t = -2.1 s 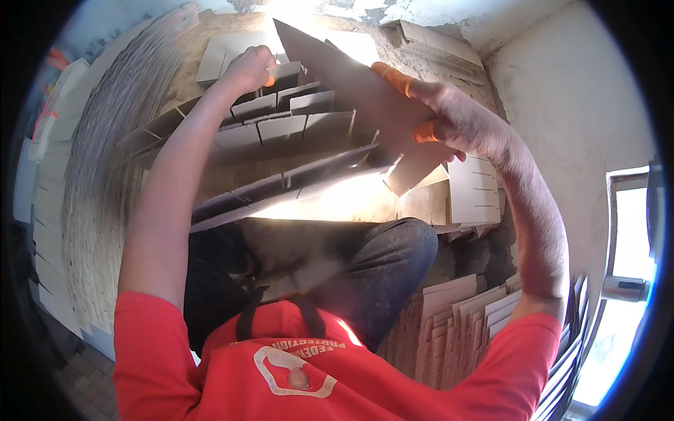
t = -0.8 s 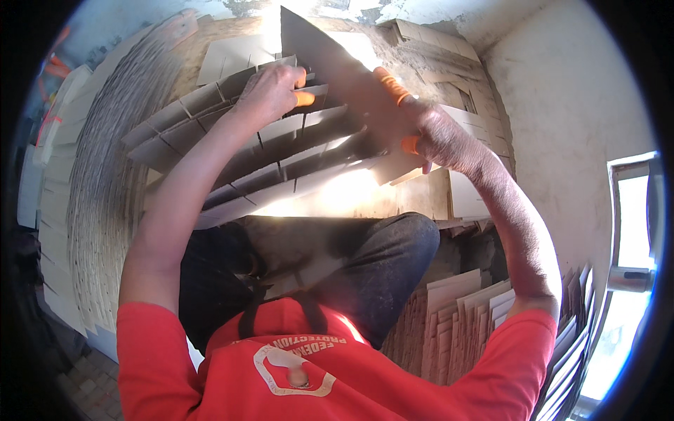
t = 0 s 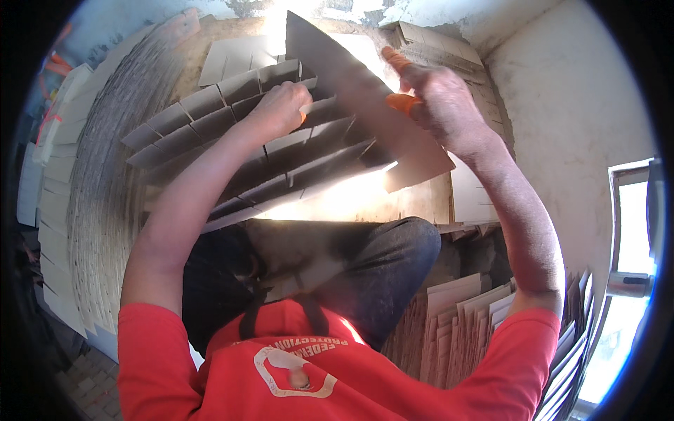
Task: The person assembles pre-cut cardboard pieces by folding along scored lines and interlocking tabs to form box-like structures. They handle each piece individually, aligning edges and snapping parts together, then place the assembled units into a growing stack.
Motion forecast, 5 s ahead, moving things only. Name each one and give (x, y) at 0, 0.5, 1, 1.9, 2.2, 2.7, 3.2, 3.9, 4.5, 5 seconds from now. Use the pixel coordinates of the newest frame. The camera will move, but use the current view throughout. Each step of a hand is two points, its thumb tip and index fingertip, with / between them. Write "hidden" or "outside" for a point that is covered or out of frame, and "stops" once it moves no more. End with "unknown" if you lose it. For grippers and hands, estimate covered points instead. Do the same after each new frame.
left hand: (295, 112)/(294, 109) (318, 96)/(294, 93) (278, 90)/(282, 91) (267, 80)/(267, 71) (272, 83)/(274, 78) (271, 86)/(270, 80) (273, 68)/(271, 47) (363, 169)/(376, 154) (355, 169)/(352, 169) (358, 166)/(352, 167)
right hand: (403, 98)/(389, 56) (399, 112)/(384, 69) (408, 120)/(377, 91) (400, 106)/(375, 65) (409, 111)/(386, 71) (409, 113)/(395, 71) (387, 99)/(383, 56) (409, 171)/(412, 157) (395, 159)/(397, 153) (390, 172)/(394, 170)

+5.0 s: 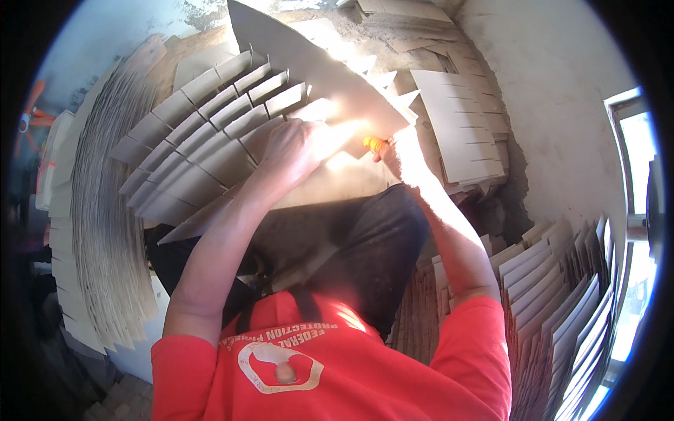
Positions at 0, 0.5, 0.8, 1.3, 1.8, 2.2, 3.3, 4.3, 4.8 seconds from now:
slotted cardboard strip: (321, 79) (325, 81) (330, 82) (306, 67) (309, 68) (312, 69) (305, 67) (311, 64) (297, 64)
cardboard divider grid: (253, 142) (254, 138) (254, 131) (243, 130) (242, 134) (248, 140) (249, 147) (270, 159) (267, 161)
left hand: (320, 140)/(314, 142) (307, 120)/(295, 103) (292, 136)/(283, 128) (303, 147)/(303, 147) (289, 98)/(270, 88) (274, 122)/(271, 122) (279, 96)/(262, 97) (271, 96)/(273, 94) (268, 97)/(266, 94)
right hand: (363, 141)/(368, 139) (365, 162)/(365, 154) (436, 154)/(425, 152) (350, 76)/(325, 37) (343, 74)/(317, 42) (345, 78)/(319, 44) (331, 66)/(308, 33) (365, 81)/(329, 40) (350, 76)/(309, 39)

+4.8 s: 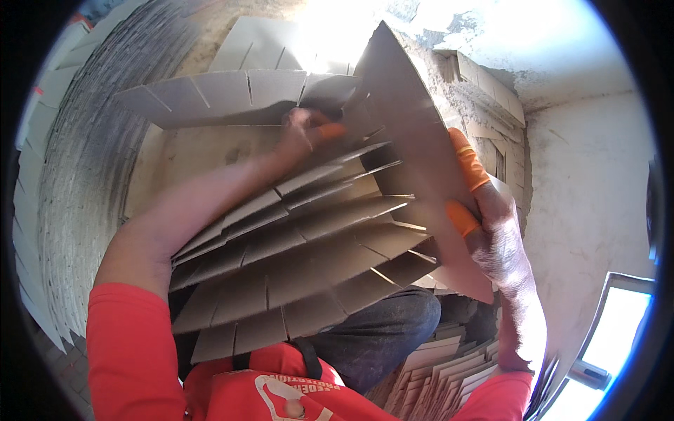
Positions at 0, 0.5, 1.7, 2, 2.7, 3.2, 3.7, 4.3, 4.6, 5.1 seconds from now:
slotted cardboard strip: (417, 156) (423, 165) (427, 169) (428, 171) (428, 176) (428, 186) (431, 179) (422, 180) (430, 180) (433, 194)
cardboard divider grid: (303, 210) (295, 225) (294, 232) (296, 232) (297, 225) (298, 231) (300, 227) (294, 217) (297, 211) (306, 214)
left hand: (335, 135)/(333, 127) (305, 97)/(302, 98) (365, 165)/(328, 140) (351, 145)/(331, 134) (354, 125)/(349, 114) (333, 158)/(339, 157) (381, 240)/(354, 219) (355, 194)/(352, 198) (384, 209)/(386, 186) (361, 225)/(358, 228)
right hand: (462, 210)/(454, 142) (467, 205)/(458, 134) (467, 200)/(460, 125) (467, 207)/(462, 132) (458, 196)/(446, 119) (451, 213)/(443, 129) (457, 213)/(455, 132) (447, 201)/(444, 121) (445, 204)/(468, 119) (451, 272)/(477, 210)

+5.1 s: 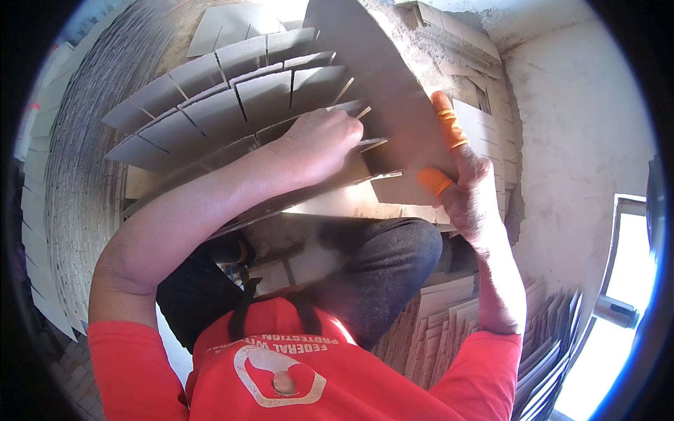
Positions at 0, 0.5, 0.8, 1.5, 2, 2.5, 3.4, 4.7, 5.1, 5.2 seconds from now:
cardboard divider grid: (276, 137) (276, 132) (275, 135) (285, 139) (286, 139) (287, 145) (288, 147) stops
left hand: (334, 146)/(332, 150) (331, 142)/(332, 145) (338, 147)/(335, 150) (348, 90)/(340, 68) (305, 100)/(309, 100) (331, 132)/(315, 127) (308, 80)/(297, 75) (297, 117)/(300, 114) (306, 109)/(301, 101) (308, 104)/(296, 93)
right hand: (431, 174)/(435, 101) (428, 170)/(423, 103) (425, 191)/(426, 153) (423, 192)/(423, 148) (432, 195)/(437, 135) (432, 200)/(429, 149) (431, 203)/(421, 148) (440, 203)/(438, 153) (436, 200)/(422, 161) (434, 195)/(425, 170)

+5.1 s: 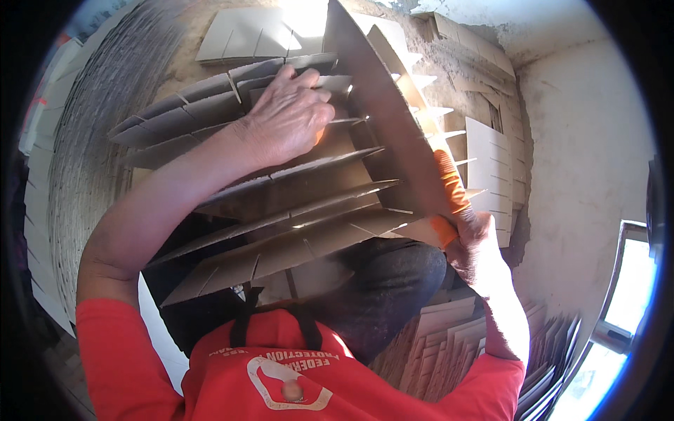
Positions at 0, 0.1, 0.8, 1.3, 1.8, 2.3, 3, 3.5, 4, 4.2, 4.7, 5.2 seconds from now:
slotted cardboard strip: (390, 118) (391, 118) (382, 137) (380, 135) (361, 112) (336, 136) (322, 157) (315, 169) (322, 179) (318, 172) stops
cardboard divider grid: (295, 171) (295, 170) (309, 174) (299, 162) (303, 162) (308, 161) (306, 179) (310, 180) (328, 180) (329, 180) (330, 177) (327, 182)
left hand: (316, 124)/(311, 116) (318, 120)/(306, 107) (324, 108)/(321, 77) (181, 267)/(156, 203) (271, 41)/(276, 14) (330, 83)/(332, 85) (315, 121)/(315, 123) (319, 128)/(323, 133) (338, 143)/(332, 140) (330, 133)/(335, 134) (313, 115)/(343, 103) (308, 122)/(328, 110)
right hand: (442, 227)/(432, 187) (441, 223)/(434, 197) (429, 215)/(421, 175) (433, 141)/(440, 117) (340, 140)/(363, 85) (347, 193)/(342, 154) (345, 212)/(340, 185) (340, 221)/(340, 200) (337, 225)/(332, 190) (336, 226)/(329, 187) (344, 215)/(340, 185) (345, 220)/(340, 184)

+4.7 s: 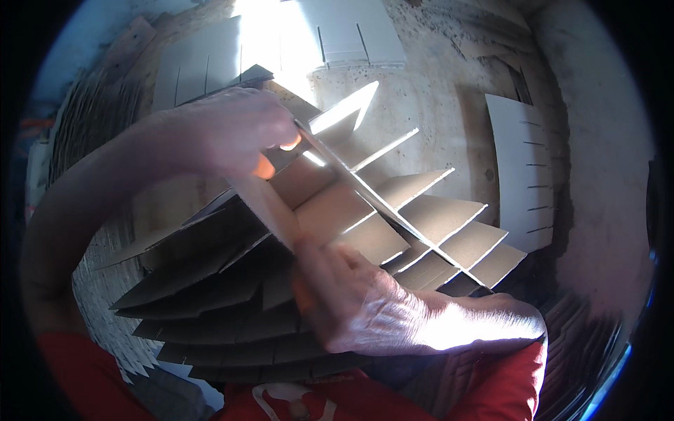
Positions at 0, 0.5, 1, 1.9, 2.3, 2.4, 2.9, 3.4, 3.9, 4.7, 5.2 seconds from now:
slotted cardboard strip: (290, 244) (290, 241) (292, 240) (314, 172) (353, 121) (357, 116) (379, 149) (383, 145) (401, 148) (381, 166) (373, 158)
cardboard divider grid: (300, 255) (300, 256) (303, 256) (298, 223) (289, 180) (290, 180) (316, 170) (285, 192) (289, 185) (272, 192) (294, 184)
left hand: (265, 171)/(303, 141) (266, 178)/(295, 144) (285, 198)/(292, 197) (245, 82)/(239, 54) (145, 179)/(122, 98) (195, 120)/(180, 48) (316, 59)/(326, 48) (208, 334)/(199, 330) (203, 319)/(185, 304) (174, 299)/(165, 294) (176, 294)/(161, 275)
right hand: (328, 292)/(312, 266) (330, 298)/(312, 265) (329, 295)/(313, 257) (334, 233)/(318, 208) (337, 162)/(312, 122) (371, 178)/(349, 128) (475, 254)/(484, 230) (473, 241)/(479, 214) (525, 235)/(523, 216) (499, 63)/(488, 30) (490, 227)/(513, 214)

